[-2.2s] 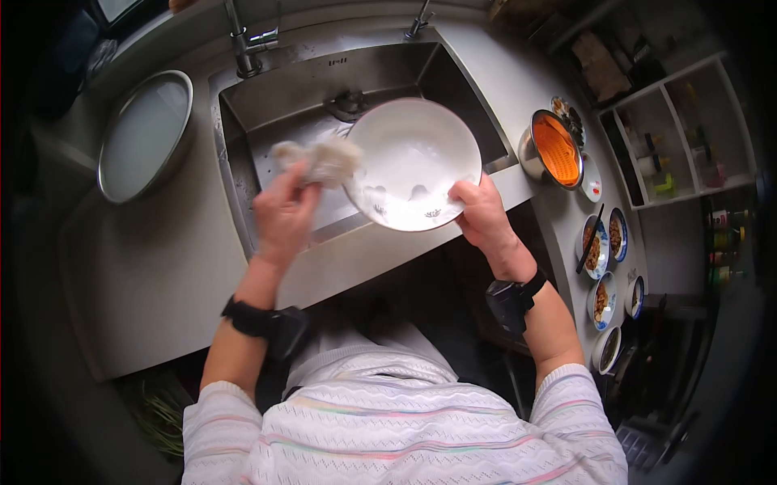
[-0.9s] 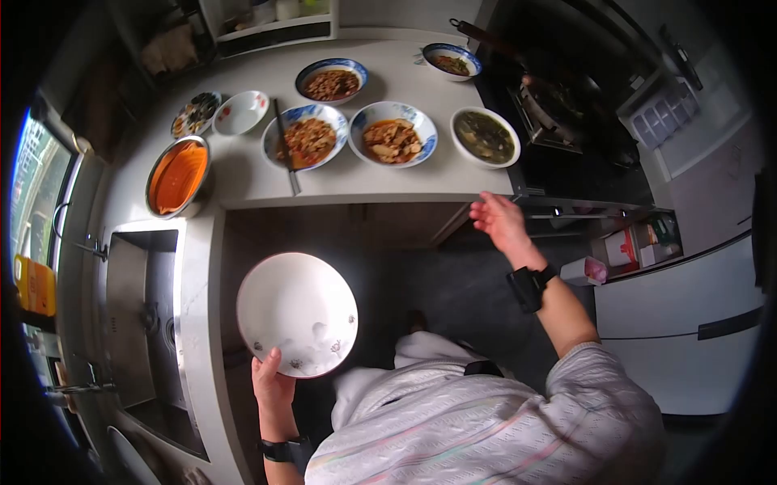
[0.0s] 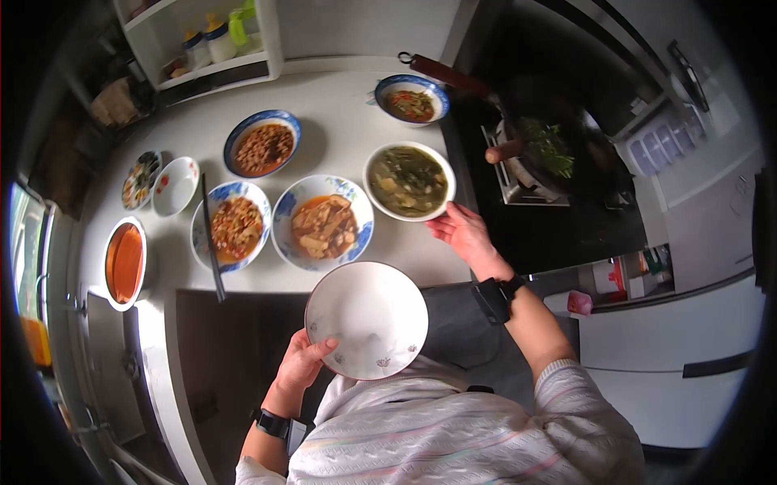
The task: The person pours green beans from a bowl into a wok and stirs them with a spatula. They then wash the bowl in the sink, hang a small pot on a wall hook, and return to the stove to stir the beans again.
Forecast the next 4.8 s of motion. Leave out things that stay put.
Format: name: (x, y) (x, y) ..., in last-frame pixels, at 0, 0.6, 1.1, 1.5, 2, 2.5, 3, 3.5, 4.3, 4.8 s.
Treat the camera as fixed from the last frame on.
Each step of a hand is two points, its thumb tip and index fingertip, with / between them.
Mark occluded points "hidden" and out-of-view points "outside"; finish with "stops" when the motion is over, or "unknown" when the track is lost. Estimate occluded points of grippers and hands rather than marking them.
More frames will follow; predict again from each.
white bowl with thin red rim: (367, 320) (400, 288) (442, 237) (444, 225) stops
white bowl of green soup: (409, 182) (387, 155) (387, 155) (387, 155) (387, 155) (387, 155) (387, 155) (387, 155) (390, 151) (384, 148)
metal spatula with wooden handle: (522, 145) (522, 145) (522, 145) (536, 147) (642, 150) (624, 165) (629, 161) (627, 152) stops
cut green beans: (548, 147) (548, 147) (548, 147) (548, 147) (548, 147) (548, 147) (547, 149) (548, 146) (567, 143) (567, 143)
left hand: (334, 341)/(341, 326) (373, 305)/(376, 293) (431, 256)/(429, 250) (433, 242)/(430, 246) (417, 305)/(415, 306) (410, 319)/(406, 320) (395, 335)/(391, 337) (393, 256)/(392, 246) (434, 163)/(438, 156) (423, 154)/(434, 133)
right hand: (448, 202)/(440, 204) (452, 208)/(448, 218) (545, 174)/(540, 139) (533, 160)/(521, 140) (669, 159)/(667, 150) (659, 179)/(656, 169) (662, 156)/(657, 153) (652, 163)/(649, 155) (648, 172)/(647, 161) (647, 173)/(647, 162)

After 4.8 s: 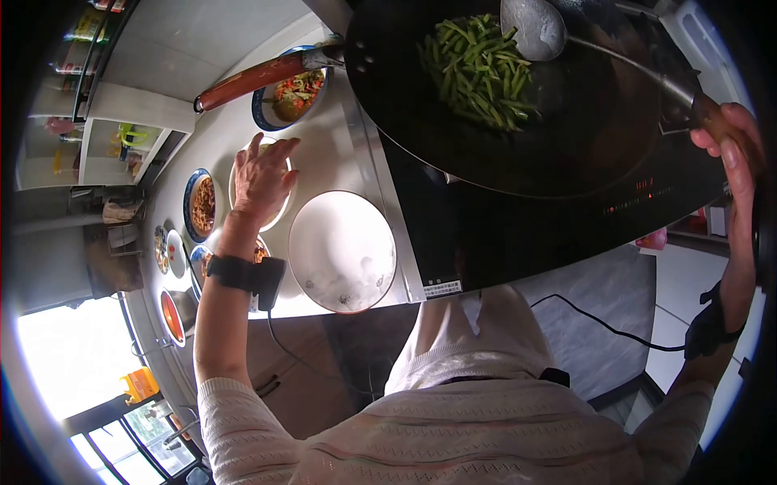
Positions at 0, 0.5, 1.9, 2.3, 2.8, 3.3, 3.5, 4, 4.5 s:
white bowl with thin red rim: (342, 251) (342, 251) (342, 251) (342, 251) (342, 251) (342, 251) (342, 251) (339, 249) (329, 224)
white bowl of green soup: (260, 184) (243, 188) stops
metal spatula with wooden handle: (649, 73) (656, 78) (659, 93) (591, 19) (687, 91) (641, 46) (708, 51) outside outside
cut green beans: (477, 73) (477, 73) (454, 92) (457, 88) (435, 116) (424, 62) (446, 72) (441, 76) (451, 127)
left hand: (292, 175)/(296, 140) (276, 162)/(267, 125) (338, 335)/(338, 326) (343, 334)/(345, 325) (343, 323)/(345, 315) (341, 324)/(343, 316) (342, 323)/(344, 314) (320, 301)/(330, 287) (308, 293)/(312, 283)
right hand: (721, 144)/(721, 107) (730, 141)/(717, 92) unknown

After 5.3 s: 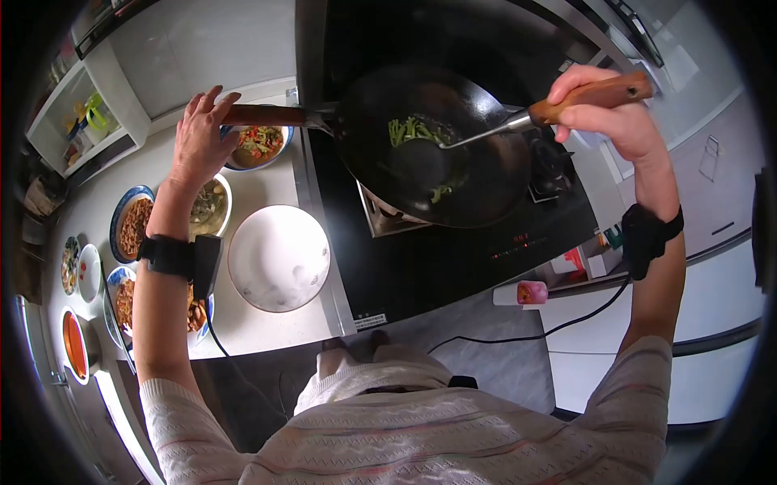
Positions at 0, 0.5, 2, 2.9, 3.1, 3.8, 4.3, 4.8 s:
metal spatula with wooden handle: (504, 127) (527, 132) (558, 126) (512, 118) (513, 128) (530, 133) (558, 125) (510, 113)
cut green beans: (421, 139) (416, 144) (423, 155) (445, 177) (468, 175) (452, 159) (435, 153) (425, 158)
left hand: (228, 134)/(234, 93) (234, 135)/(237, 97) (261, 310)/(257, 300) stops
right hand: (568, 106)/(555, 97) (584, 111)/(577, 116) (602, 135)/(597, 124) (587, 133)/(579, 116) (586, 104)/(569, 85) (602, 101)/(586, 83) (598, 93)/(596, 95) (565, 106)/(561, 99)

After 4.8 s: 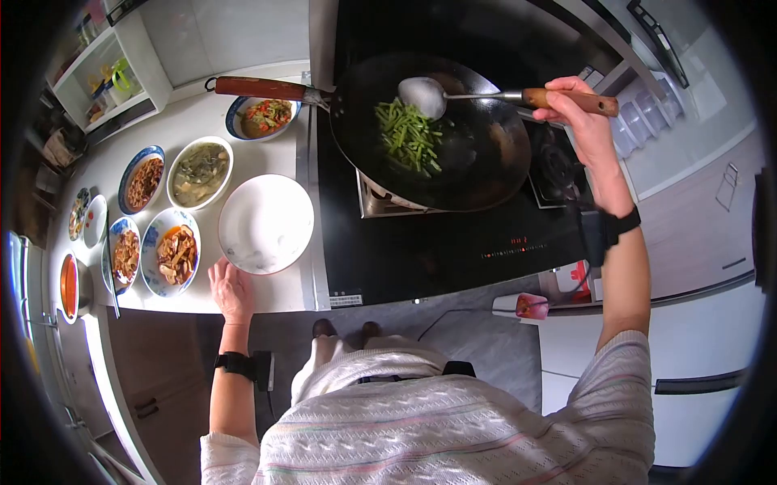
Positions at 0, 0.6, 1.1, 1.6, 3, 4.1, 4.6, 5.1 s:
metal spatula with wooden handle: (500, 96) (527, 111) (530, 117) (530, 125) (478, 101) (508, 109) (525, 111) (517, 101)
cut green beans: (409, 136) (417, 151) (419, 144) (418, 148) (412, 152) (419, 136) (409, 132) (406, 142)
right hand: (559, 91)/(556, 85) (602, 115)/(598, 104) (581, 119)/(581, 111) (593, 126)/(589, 119) (536, 110)/(529, 98) (571, 86)/(562, 78) (584, 90)/(581, 91) (590, 96)/(581, 85)

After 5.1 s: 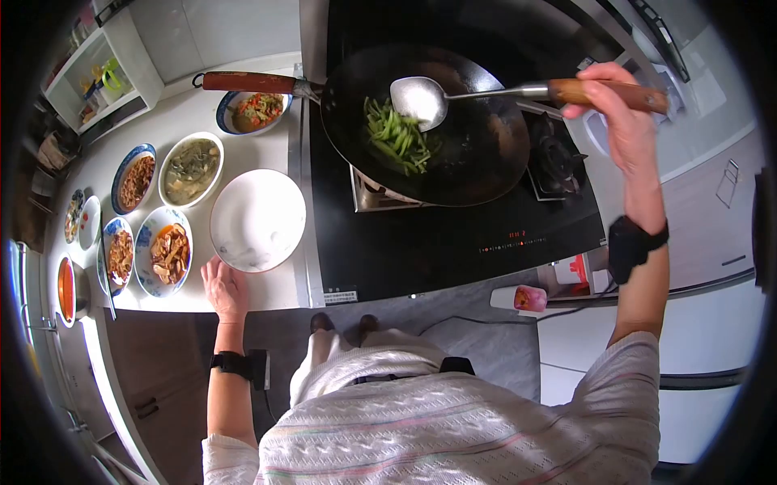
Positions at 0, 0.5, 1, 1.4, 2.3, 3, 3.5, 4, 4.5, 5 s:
metal spatula with wooden handle: (516, 91) (553, 99) (490, 76) (497, 121) (514, 119) (521, 97) (510, 93) (571, 113) (558, 97) (488, 65)
cut green beans: (398, 135) (409, 136) (408, 138) (420, 155) (414, 148) (406, 139) (405, 145) (411, 139) (407, 125) (399, 125)
right hand: (594, 87)/(585, 75) (607, 90)/(602, 86) (543, 85)/(539, 72) (588, 133)/(578, 116) (576, 133)/(572, 119) (585, 81)/(578, 79) (593, 100)/(584, 85) (620, 66)/(615, 74) (604, 59)/(601, 64) (542, 56)/(534, 49)

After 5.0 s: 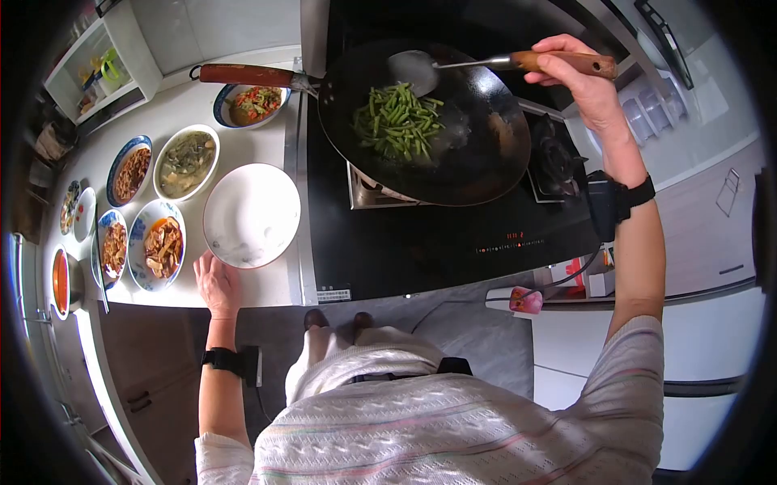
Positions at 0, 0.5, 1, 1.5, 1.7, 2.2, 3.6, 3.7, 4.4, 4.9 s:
metal spatula with wooden handle: (492, 62) (458, 59) (465, 59) (569, 107) (545, 120) (506, 95) (505, 89) (483, 75) (480, 85) (497, 93)
cut green beans: (398, 121) (413, 145) (402, 147) (406, 127) (410, 124) (394, 120) (404, 122) (403, 120) (404, 133) (408, 134)
right hand: (547, 55)/(539, 48) (541, 14)/(532, 11) (533, 17)/(524, 16) (634, 78)/(627, 78) (606, 96)/(601, 104) (568, 95)/(563, 90) (569, 115)/(567, 100) (539, 107)/(535, 89) (557, 86)/(551, 73) (569, 100)/(563, 88)

